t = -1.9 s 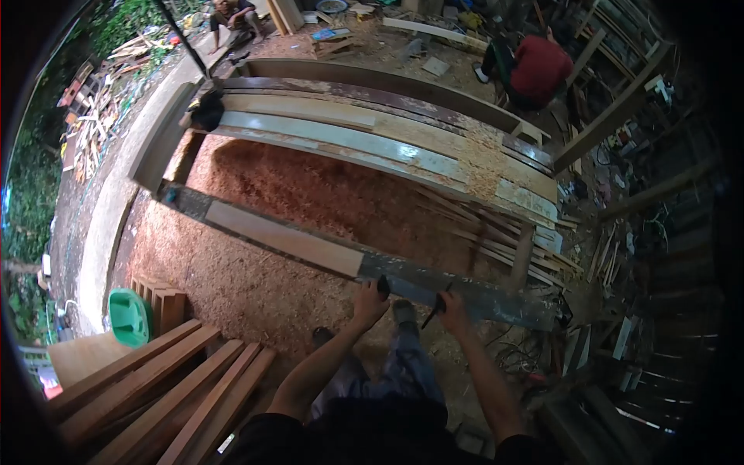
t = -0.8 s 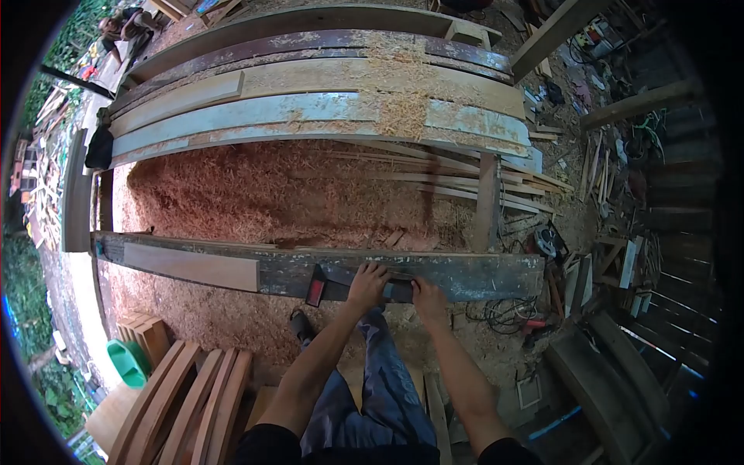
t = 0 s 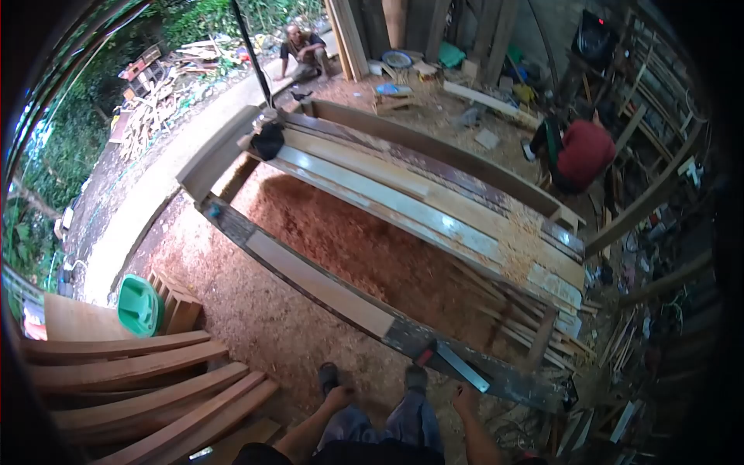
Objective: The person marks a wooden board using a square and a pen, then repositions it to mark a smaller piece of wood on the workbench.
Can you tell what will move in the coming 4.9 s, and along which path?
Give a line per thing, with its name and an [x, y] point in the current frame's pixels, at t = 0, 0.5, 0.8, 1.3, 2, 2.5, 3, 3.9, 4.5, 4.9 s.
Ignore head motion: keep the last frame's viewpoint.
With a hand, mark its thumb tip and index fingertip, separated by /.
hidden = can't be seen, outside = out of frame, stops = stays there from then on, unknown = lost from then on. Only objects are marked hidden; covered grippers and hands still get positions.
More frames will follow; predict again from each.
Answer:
left hand: [354, 394]/[353, 390] [256, 355]/[259, 354] [252, 311]/[254, 310] [257, 244]/[253, 239] [252, 235]/[247, 237] [245, 243]/[244, 244] [243, 242]/[243, 242] [247, 245]/[244, 245] [249, 237]/[246, 240] [255, 226]/[251, 232]
right hand: [455, 387]/[458, 386] [378, 357]/[381, 357] [385, 334]/[391, 333] [387, 321]/[394, 326] [407, 323]/[402, 330] [403, 334]/[394, 338] [403, 332]/[394, 335] [401, 334]/[395, 338] [401, 330]/[396, 332] [401, 319]/[402, 322]

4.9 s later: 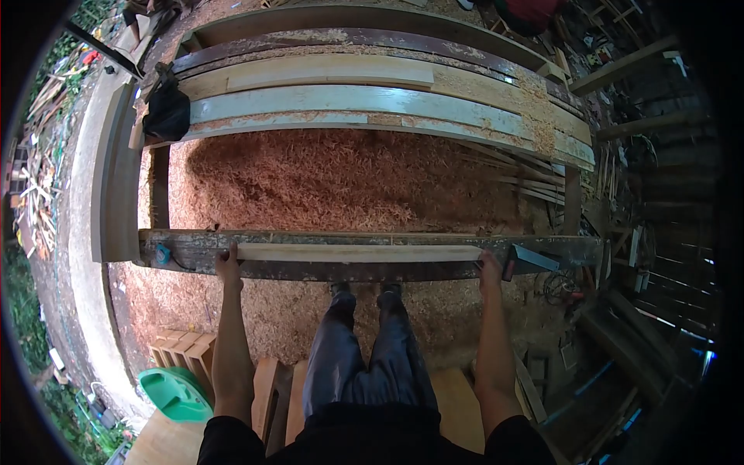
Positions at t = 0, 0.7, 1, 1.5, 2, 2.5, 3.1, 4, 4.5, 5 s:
pale wooden board: [359, 253] [357, 265] [356, 264] [355, 260] [362, 266] [369, 264] [421, 135] [359, 217] [352, 229] [342, 250]
left hand: [232, 241]/[231, 250] [241, 263]/[238, 261] [246, 264]/[243, 260] [235, 253]/[236, 257] [269, 260]/[256, 244] [364, 276]/[364, 259] [414, 172]/[396, 166] [314, 244]/[316, 184] [302, 257]/[307, 200] [299, 271]/[300, 225]
right hand: [487, 250]/[481, 248] [475, 257]/[478, 259] [475, 258]/[476, 258] [479, 250]/[480, 257] [471, 254]/[468, 257] [421, 271]/[421, 258] [371, 213]/[438, 175] [395, 242]/[399, 192] [384, 262]/[380, 197] [373, 265]/[361, 226]

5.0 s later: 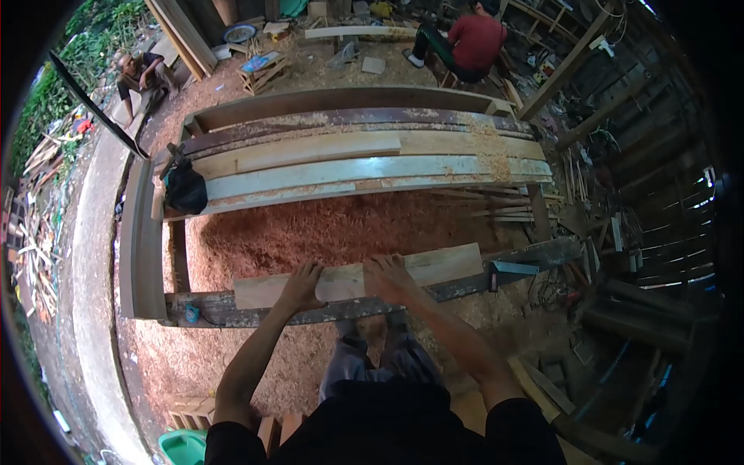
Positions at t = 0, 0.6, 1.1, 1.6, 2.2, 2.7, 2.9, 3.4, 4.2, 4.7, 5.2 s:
pale wooden board: [356, 281] [353, 306] [351, 295] [352, 286] [353, 291] [355, 305] [355, 306] [354, 303] [352, 293] stops
left hand: [325, 303]/[322, 267] [330, 319]/[327, 290] [332, 299]/[329, 288] [329, 285]/[324, 281] [330, 294]/[328, 286] [332, 322]/[328, 296] [332, 324]/[328, 297] [325, 319]/[328, 295] [323, 295]/[321, 279] [319, 300]/[320, 277] [318, 301]/[317, 288]
right hand: [380, 290]/[367, 261] [378, 306]/[365, 286] [379, 297]/[372, 283] [389, 283]/[384, 273] [392, 290]/[387, 282] [394, 312]/[390, 293] [396, 313]/[393, 285] [401, 305]/[393, 285] [400, 288]/[393, 278] [396, 297]/[392, 273] [400, 296]/[396, 285]

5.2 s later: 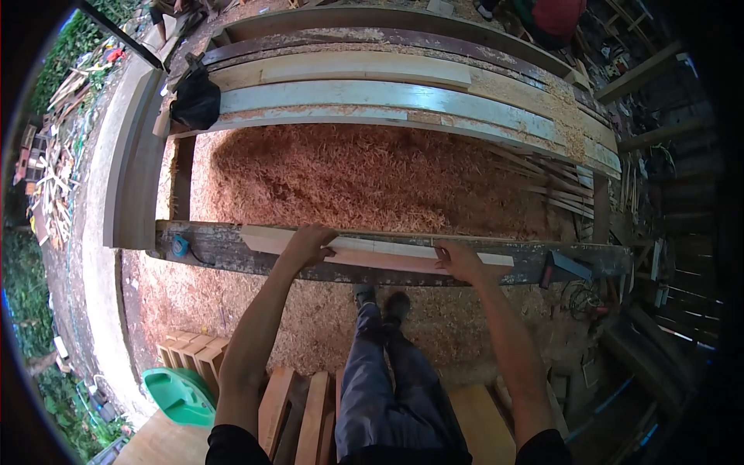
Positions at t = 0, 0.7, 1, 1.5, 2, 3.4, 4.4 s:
pale wooden board: [379, 253] [381, 253] [382, 265] [388, 268] stops
metal try square with red and black handle: [565, 264] [565, 264] [565, 264] [565, 264] [565, 264] [561, 265] [532, 295]
black pen: hidden hidden hidden hidden hidden [583, 262] [580, 279]
left hand: [332, 255]/[333, 238] [331, 267]/[337, 231] [334, 283]/[339, 244] [343, 321]/[345, 293] [385, 339]/[375, 328] [551, 275]/[542, 263] [570, 327]/[565, 322]
right hand: [441, 269]/[438, 253] [438, 274]/[439, 237] [441, 288]/[440, 248] [463, 311]/[463, 289] [517, 352]/[518, 343] [591, 266]/[590, 258] [583, 292]/[570, 298]

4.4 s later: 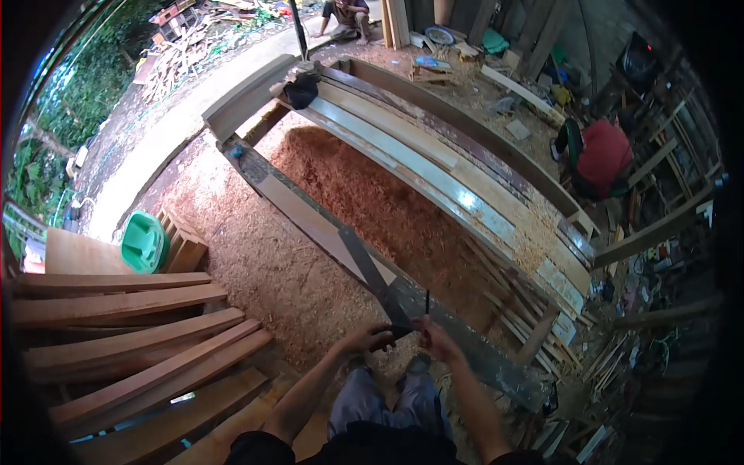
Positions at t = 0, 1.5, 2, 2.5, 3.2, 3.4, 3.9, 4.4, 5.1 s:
metal try square with red and black handle: [378, 287] [378, 266] [376, 268] [356, 247] [342, 235] [344, 239] stops
black pen: [427, 309] [388, 246] [382, 240] [363, 226] [345, 217] [344, 217] [343, 217] [343, 218] [359, 207]
left hand: [390, 331]/[393, 331] [350, 281]/[353, 280] [349, 281]/[349, 281] [331, 261]/[332, 260] [316, 248]/[318, 247] stops
right hand: [422, 319]/[413, 322] [379, 254]/[384, 257] [372, 248]/[374, 252] [355, 233]/[357, 238] [337, 225]/[343, 229] [335, 225]/[340, 229] [334, 223]/[338, 229] [334, 223]/[338, 229] [351, 216]/[352, 222]

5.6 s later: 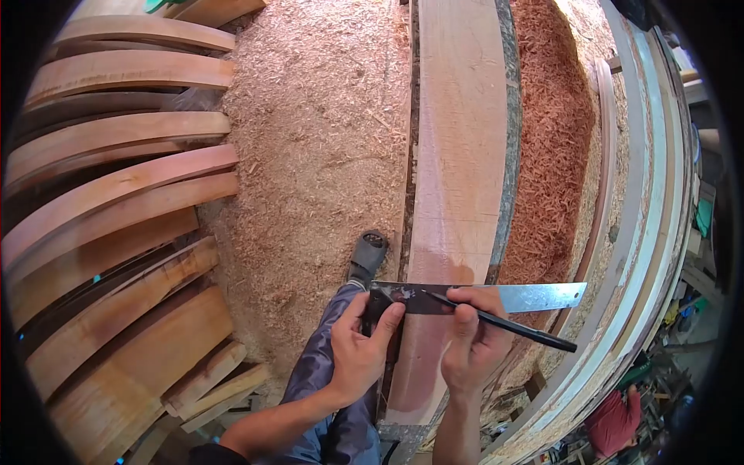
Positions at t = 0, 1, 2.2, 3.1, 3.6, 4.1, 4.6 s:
metal try square with red and black handle: [467, 298] [474, 298] [478, 313] [484, 304] [482, 301] [482, 304] [475, 305]
black pen: [502, 322] [561, 313] [493, 376] [492, 371] [493, 371] [496, 371] [512, 374]
left hand: [399, 305]/[395, 298] [397, 307]/[393, 302] [392, 321]/[390, 314] [392, 314]/[391, 302] [390, 312]/[389, 298] [392, 313]/[391, 302] [393, 312]/[388, 306]
right hand: [460, 304]/[457, 297] [527, 289]/[521, 288] [483, 324]/[497, 329] [477, 317]/[497, 321] [476, 317]/[495, 321] [474, 318]/[497, 319] [517, 333]/[516, 323]

